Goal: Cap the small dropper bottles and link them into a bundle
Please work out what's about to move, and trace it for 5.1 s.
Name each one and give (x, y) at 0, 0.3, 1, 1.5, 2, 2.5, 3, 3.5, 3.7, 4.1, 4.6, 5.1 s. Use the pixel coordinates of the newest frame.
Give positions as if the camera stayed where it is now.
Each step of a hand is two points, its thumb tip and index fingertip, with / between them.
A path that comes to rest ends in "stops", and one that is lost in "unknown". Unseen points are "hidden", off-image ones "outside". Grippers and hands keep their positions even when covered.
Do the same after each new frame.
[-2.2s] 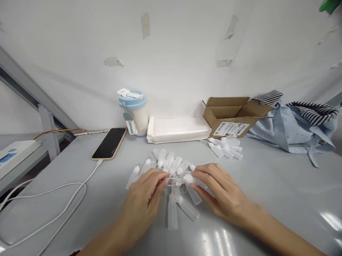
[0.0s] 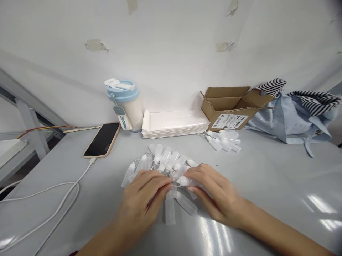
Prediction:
small translucent dropper bottle: (188, 181) (187, 181) (184, 186) (187, 184) (186, 188) (185, 180) (184, 187) (160, 151) (160, 151) (160, 151) hidden hidden
small translucent dropper bottle: (214, 144) (214, 144) (214, 144) (214, 144) (214, 144) (214, 144) (214, 144) (214, 144) (213, 145) (216, 146) (194, 172) (193, 182)
left hand: (168, 184)/(176, 184) (167, 184)/(174, 184) (167, 187)/(177, 192) (168, 187)/(176, 186) (167, 190)/(176, 197) (167, 184)/(172, 181) (166, 190)/(176, 195) (145, 160)/(146, 166) (150, 163)/(150, 170) (146, 160)/(145, 170) (163, 179)/(166, 166) (157, 169)/(162, 169)
right hand: (194, 189)/(185, 179) (194, 189)/(184, 179) (196, 191)/(182, 184) (196, 189)/(184, 180) (191, 194)/(180, 185) (190, 187)/(181, 177) (189, 193)/(179, 184) (207, 146)/(206, 138) (209, 147)/(207, 142) (213, 146)/(208, 147) (198, 166)/(192, 169) (196, 176)/(191, 178)

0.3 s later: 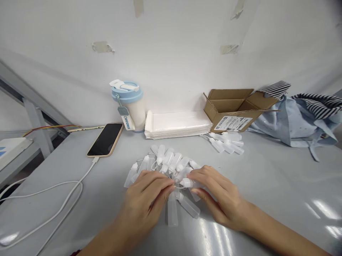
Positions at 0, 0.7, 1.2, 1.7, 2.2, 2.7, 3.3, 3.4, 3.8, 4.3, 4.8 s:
small translucent dropper bottle: (190, 183) (187, 188) (190, 185) (189, 190) (188, 182) (187, 189) (163, 152) (163, 152) (163, 152) hidden hidden
small translucent dropper bottle: (216, 145) (216, 145) (216, 145) (216, 145) (216, 145) (216, 145) (216, 146) (215, 147) (218, 148) (197, 174) (196, 184)
left hand: (169, 185)/(177, 186) (170, 188)/(180, 194) (171, 188)/(179, 188) (170, 192)/(179, 198) (169, 186)/(174, 182) (168, 191)/(179, 197) (147, 161)/(148, 166) (152, 164)/(152, 170) (148, 161)/(147, 171) (165, 181)/(169, 167) (159, 170)/(165, 170)
right hand: (197, 191)/(187, 181) (198, 193)/(185, 186) (199, 191)/(187, 182) (194, 196)/(183, 186) (193, 188)/(184, 179) (192, 195)/(182, 186) (210, 147)/(208, 140) (211, 148)/(209, 144) (215, 148)/(210, 148) (201, 168)/(195, 171) (199, 178)/(194, 180)

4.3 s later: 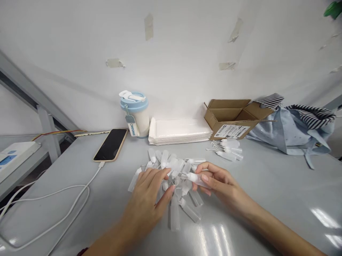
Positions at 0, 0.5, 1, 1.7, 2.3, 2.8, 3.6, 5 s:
small translucent dropper bottle: (199, 180) (198, 189) (195, 191) stops
left hand: (169, 186)/(173, 173) (164, 176)/(169, 175) (171, 181)/(172, 192) (175, 186)/(178, 196) (174, 186)/(177, 195) (173, 188)/(177, 196) (173, 188)/(175, 197) (175, 191)/(176, 200)
right hand: (203, 175)/(197, 177) (201, 184)/(196, 186) (198, 185)/(194, 187) (196, 187)/(192, 188) (197, 187)/(192, 189) (196, 188)/(191, 189) (193, 193)/(190, 190) (195, 192)/(190, 188)

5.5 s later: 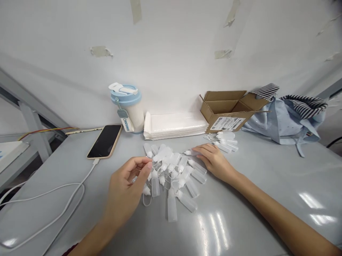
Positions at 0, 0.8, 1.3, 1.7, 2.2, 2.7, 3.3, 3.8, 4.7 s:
small translucent dropper bottle: (192, 153) (188, 168) (188, 171) (187, 171) (188, 171) (188, 173) stops
left hand: (151, 163)/(151, 164) (162, 170)/(164, 169) (165, 177)/(169, 182) (165, 178)/(170, 184) (166, 178)/(171, 184) (166, 180)/(171, 185) (167, 185)/(175, 187) (168, 183)/(173, 184) (169, 182)/(171, 180)
right hand: (199, 154)/(191, 150) (197, 170)/(187, 163) (197, 175)/(186, 166) (197, 174)/(186, 167) (197, 174)/(187, 166) (198, 176)/(186, 169) (196, 179)/(185, 172) (196, 180)/(187, 172) (197, 180)/(188, 171)

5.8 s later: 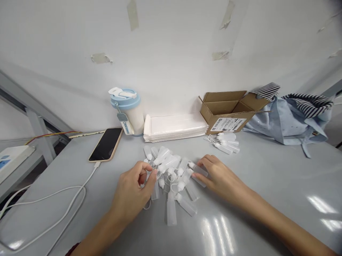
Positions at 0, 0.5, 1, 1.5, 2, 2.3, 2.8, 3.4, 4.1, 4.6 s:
small translucent dropper bottle: (198, 169) (200, 165) (195, 175) (195, 173) (193, 180) (192, 181) (191, 184) (189, 182) (185, 186) (174, 173)
left hand: (156, 170)/(151, 176) (158, 172)/(155, 175) (164, 182)/(166, 173) (166, 185)/(170, 181) (167, 187)/(172, 188) (167, 187)/(172, 187) (167, 190)/(172, 190) (168, 190)/(170, 191) (168, 190)/(169, 202) (160, 180)/(154, 195)
right hand: (195, 173)/(197, 170) (198, 164)/(201, 167) (194, 174)/(191, 177) (195, 172)/(192, 176) (192, 178)/(188, 183) (192, 180)/(189, 185) (191, 185)/(186, 186) (191, 185)/(184, 184) (189, 189)/(181, 186) (202, 155)/(199, 151)

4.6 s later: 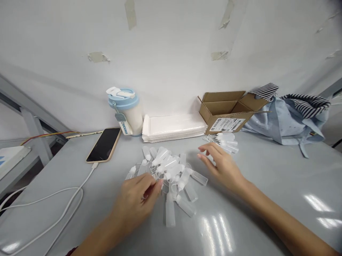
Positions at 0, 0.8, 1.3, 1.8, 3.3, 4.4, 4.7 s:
small translucent dropper bottle: (224, 149) (213, 150) (190, 180) (187, 185) (185, 178) (184, 184) (184, 183)
left hand: (159, 181)/(153, 197) (160, 183)/(149, 204) (162, 178)/(165, 177) (167, 184)/(170, 192) (167, 184)/(168, 193) (169, 188)/(170, 198) (170, 188)/(171, 192)
right hand: (201, 155)/(198, 152) (210, 151)/(207, 147) (193, 180)/(181, 178) (190, 185)/(178, 182) (191, 179)/(184, 174) (191, 187)/(179, 179) (191, 186)/(180, 178)

